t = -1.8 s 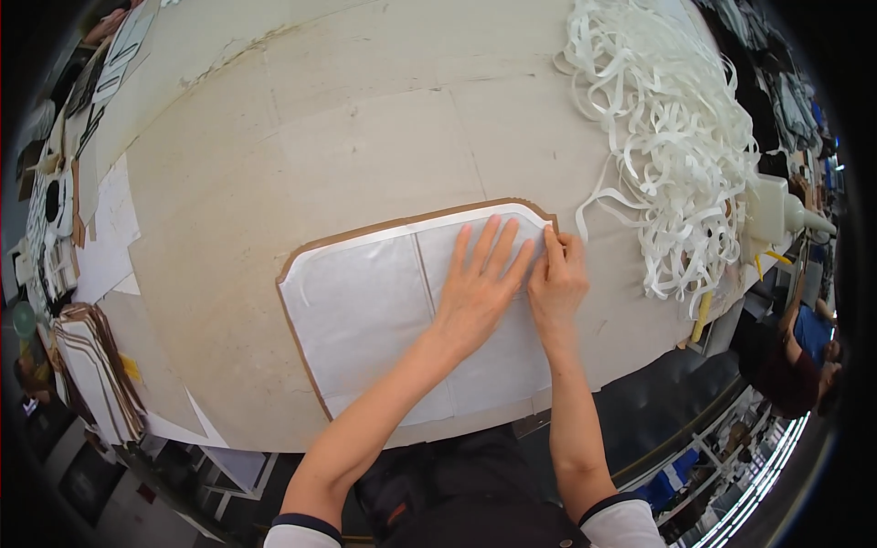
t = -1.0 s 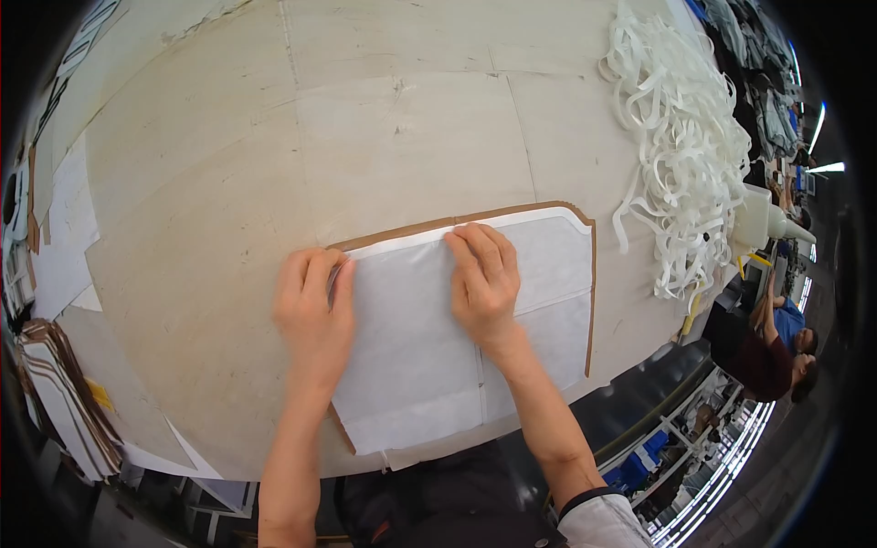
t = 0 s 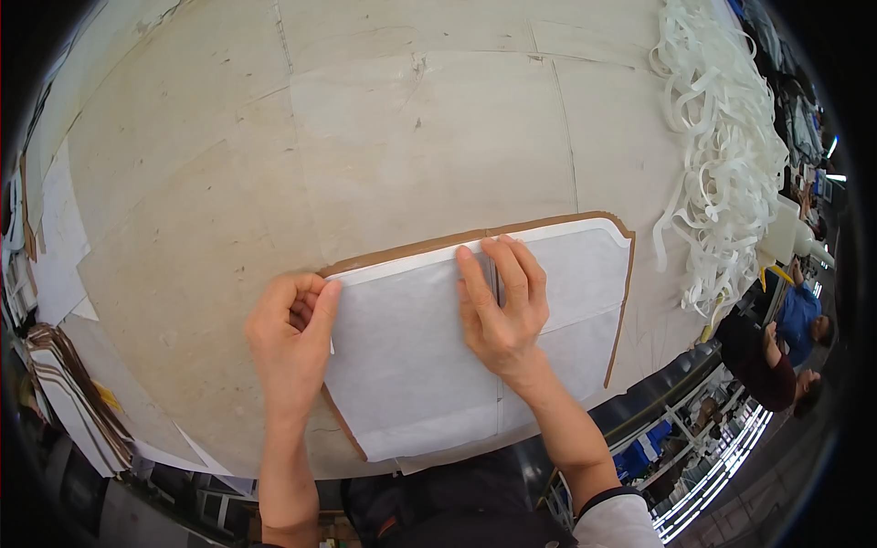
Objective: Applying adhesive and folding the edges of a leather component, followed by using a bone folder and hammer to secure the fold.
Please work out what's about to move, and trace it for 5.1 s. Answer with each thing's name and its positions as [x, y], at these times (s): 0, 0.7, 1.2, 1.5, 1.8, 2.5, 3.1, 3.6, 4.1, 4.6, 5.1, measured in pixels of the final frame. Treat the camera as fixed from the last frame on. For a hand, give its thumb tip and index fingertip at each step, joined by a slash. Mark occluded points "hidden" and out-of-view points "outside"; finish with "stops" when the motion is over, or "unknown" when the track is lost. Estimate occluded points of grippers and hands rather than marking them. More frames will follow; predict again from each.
left hand: [332, 285]/[324, 294] [339, 288]/[330, 296] [319, 295]/[312, 301] [326, 287]/[317, 291] [328, 280]/[319, 287] [331, 279]/[322, 285] [311, 324]/[308, 314] [307, 317]/[309, 321] stops
right hand: [475, 277]/[463, 254] [471, 291]/[464, 267] [469, 300]/[459, 271] [470, 298]/[473, 258] [470, 295]/[475, 253] [421, 299]/[409, 268] [382, 305]/[353, 278] [381, 312]/[347, 283] [365, 312]/[337, 288] [361, 327]/[329, 303] [359, 329]/[327, 307]

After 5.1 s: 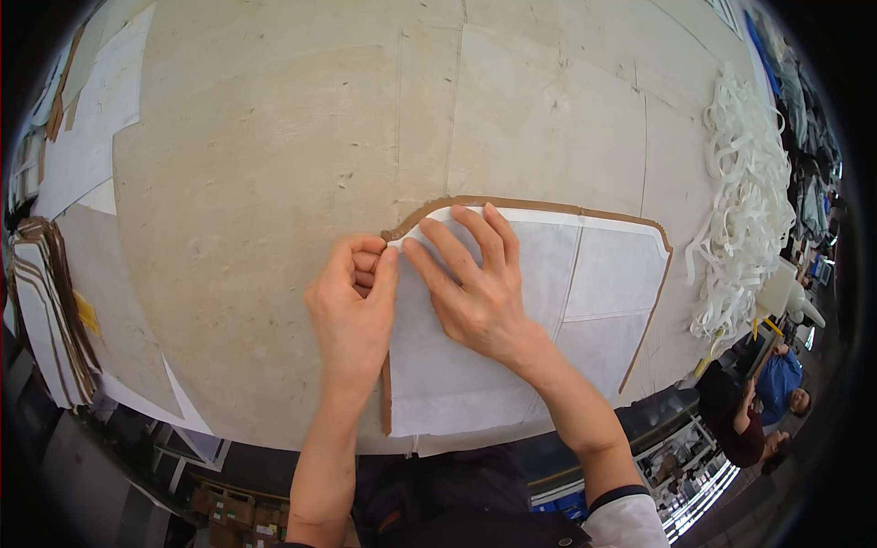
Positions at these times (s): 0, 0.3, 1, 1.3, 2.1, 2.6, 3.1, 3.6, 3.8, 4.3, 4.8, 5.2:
left hand: [386, 251]/[382, 255] [358, 294]/[355, 291] [378, 307]/[359, 280] [400, 292]/[380, 256] [543, 228]/[556, 182] [545, 226]/[549, 207] [531, 221]/[552, 210] [523, 233]/[558, 216] [523, 230]/[560, 215] [521, 229]/[559, 214] [526, 229]/[560, 215] [536, 229]/[560, 219]
right hand: [435, 279]/[416, 244] [428, 274]/[411, 244] [395, 322]/[409, 248] [420, 312]/[444, 247] [572, 213]/[581, 202] [576, 222]/[580, 222] [577, 225]/[576, 218] [578, 239]/[577, 218] [577, 241]/[576, 218] [583, 238]/[578, 216] [583, 239]/[575, 218] [576, 243]/[573, 223]

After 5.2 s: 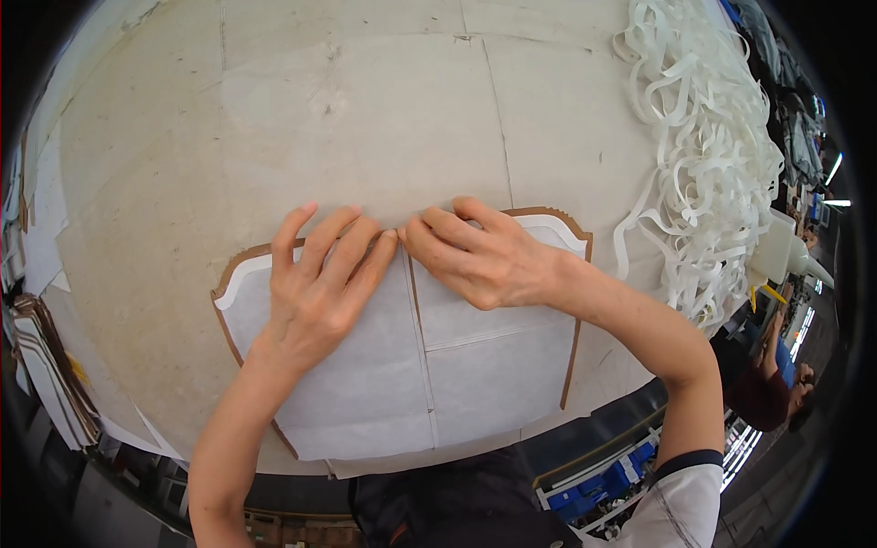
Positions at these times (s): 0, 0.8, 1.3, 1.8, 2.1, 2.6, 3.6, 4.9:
brown leather panel with white lining: [412, 345] [418, 345] [419, 345] [424, 347] [428, 346] [437, 346] [462, 340] [478, 343]
left hand: [368, 252]/[385, 236] [385, 265]/[397, 241] [383, 257]/[404, 226] [385, 262]/[411, 228] [394, 267]/[424, 224] [420, 265]/[456, 219] [463, 255]/[503, 212] [530, 237]/[562, 212]
right hand: [438, 254]/[417, 234] [451, 239]/[428, 224] [449, 245]/[432, 226] [461, 247]/[448, 224] [472, 244]/[464, 222] [499, 243]/[494, 219] [539, 229]/[536, 217] [558, 244]/[565, 235]

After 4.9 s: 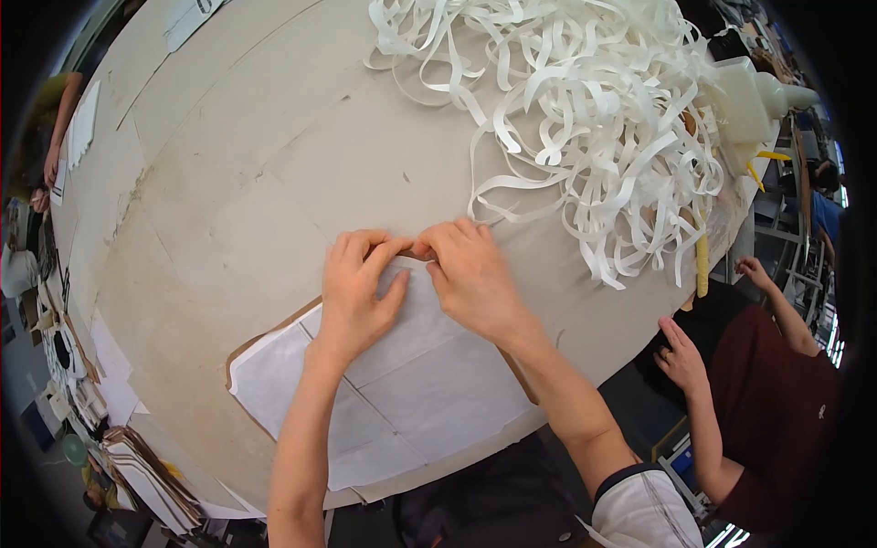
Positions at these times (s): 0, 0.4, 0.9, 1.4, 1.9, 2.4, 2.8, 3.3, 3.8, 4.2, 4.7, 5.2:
brown leather panel with white lining: [377, 375] [373, 375] [374, 371] [363, 376] [357, 379] [342, 393] [324, 398] [317, 398] [332, 394] [344, 390] stops
left hand: [397, 273]/[406, 242] [405, 264]/[410, 256] [394, 268]/[411, 259] [372, 290]/[368, 263] [372, 293]/[371, 264] [283, 342]/[259, 323] [252, 357]/[235, 342] [249, 361]/[243, 355] [250, 369]/[242, 357] [291, 350]/[277, 329] [296, 345]/[287, 325] [290, 349]/[288, 322]
right hand: [430, 265]/[426, 257] [441, 258]/[436, 260] [447, 269]/[444, 269] [445, 274]/[423, 255] [448, 282]/[420, 255] [341, 323]/[319, 304] [265, 345]/[257, 343] [274, 351]/[252, 349] [321, 326]/[286, 325] [327, 315]/[297, 310] [333, 317]/[300, 316] [331, 321]/[298, 316]

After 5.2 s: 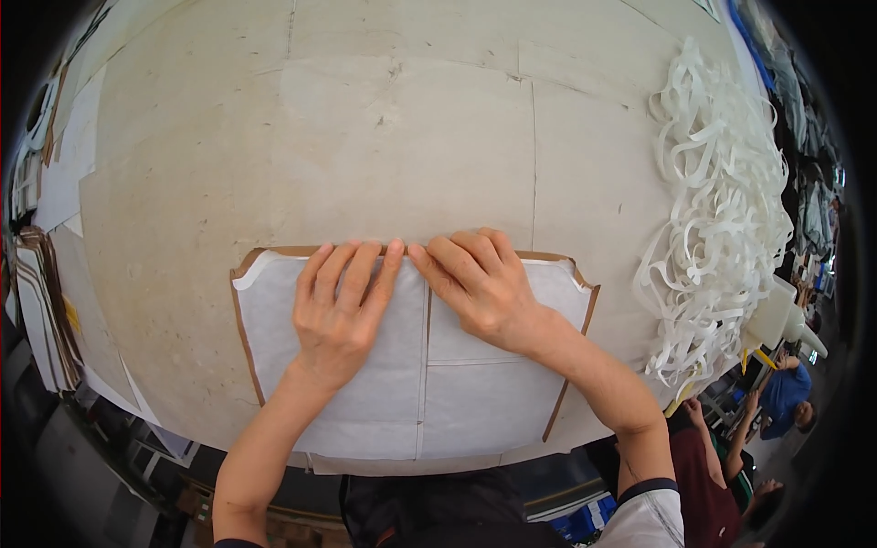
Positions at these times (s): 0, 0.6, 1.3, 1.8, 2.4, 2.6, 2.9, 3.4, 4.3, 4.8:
brown leather panel with white lining: [418, 359] [414, 361] [358, 362] [346, 368] [358, 364] [358, 364] [359, 366] [362, 364] [418, 370] [452, 381]
left hand: [361, 273]/[395, 244] [295, 291]/[307, 261] [271, 307]/[260, 293] [275, 303]/[260, 280] [268, 295]/[256, 288] [268, 296]/[256, 289] [266, 294]/[256, 289] [263, 293]/[254, 293] [257, 285]/[254, 259] [278, 295]/[265, 261]
right hand: [444, 273]/[419, 247] [465, 273]/[441, 252] [284, 259]/[289, 246] [283, 261]/[268, 263] [301, 257]/[268, 267] [302, 256]/[273, 265] [306, 259]/[275, 267] [314, 264]/[277, 271] [294, 317]/[275, 296] [649, 403]/[655, 392]

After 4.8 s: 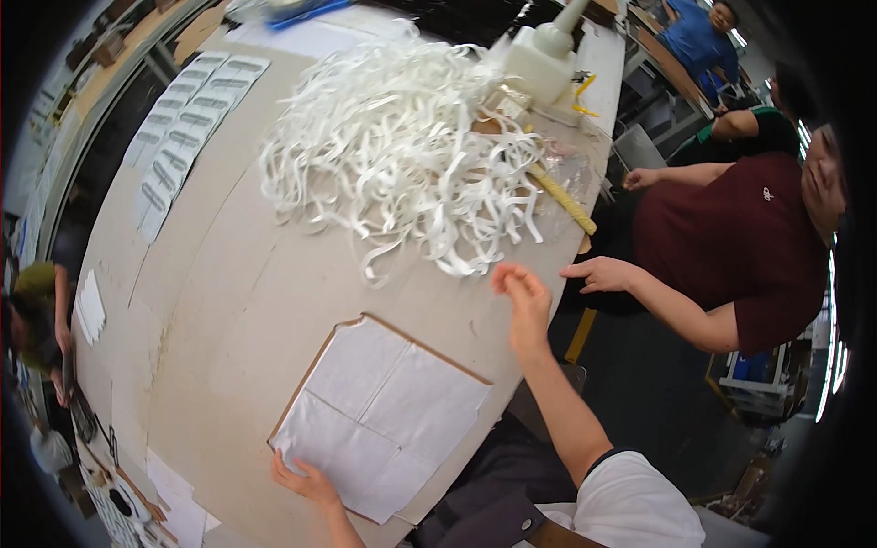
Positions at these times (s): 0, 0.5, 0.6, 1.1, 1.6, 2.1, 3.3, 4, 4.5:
hammer with yellow wrapped handle: [551, 188] [551, 188] [551, 188] [551, 188] [551, 188] [551, 188] [529, 158] [533, 193] [522, 213]
tan bone folder: hidden hidden hidden hidden hidden hidden hidden [579, 243] [472, 311]
clear plastic bag: [565, 185] [565, 185] [563, 183] [563, 177] [548, 191] [552, 185] [531, 192] [555, 185] [555, 185]
tangled pile of white backing strips: [397, 151] [397, 151] [397, 151] [397, 151] [397, 151] [397, 151] [400, 121] [410, 163] [410, 163]
left hand: [295, 456]/[277, 449] [319, 411]/[306, 416] [318, 411]/[306, 416] [315, 417]/[301, 420] [315, 418]/[300, 422] [319, 418]/[304, 423] [511, 192]/[525, 209] [539, 226]/[539, 240] [391, 391]/[386, 382]
right hand: [504, 280]/[497, 271] [577, 188]/[573, 184] [576, 187]/[571, 184] [556, 169]/[547, 179] [517, 193]/[508, 187] [517, 167]/[508, 160] [486, 199]/[483, 198] [581, 258]/[582, 246] [470, 323]/[459, 293]

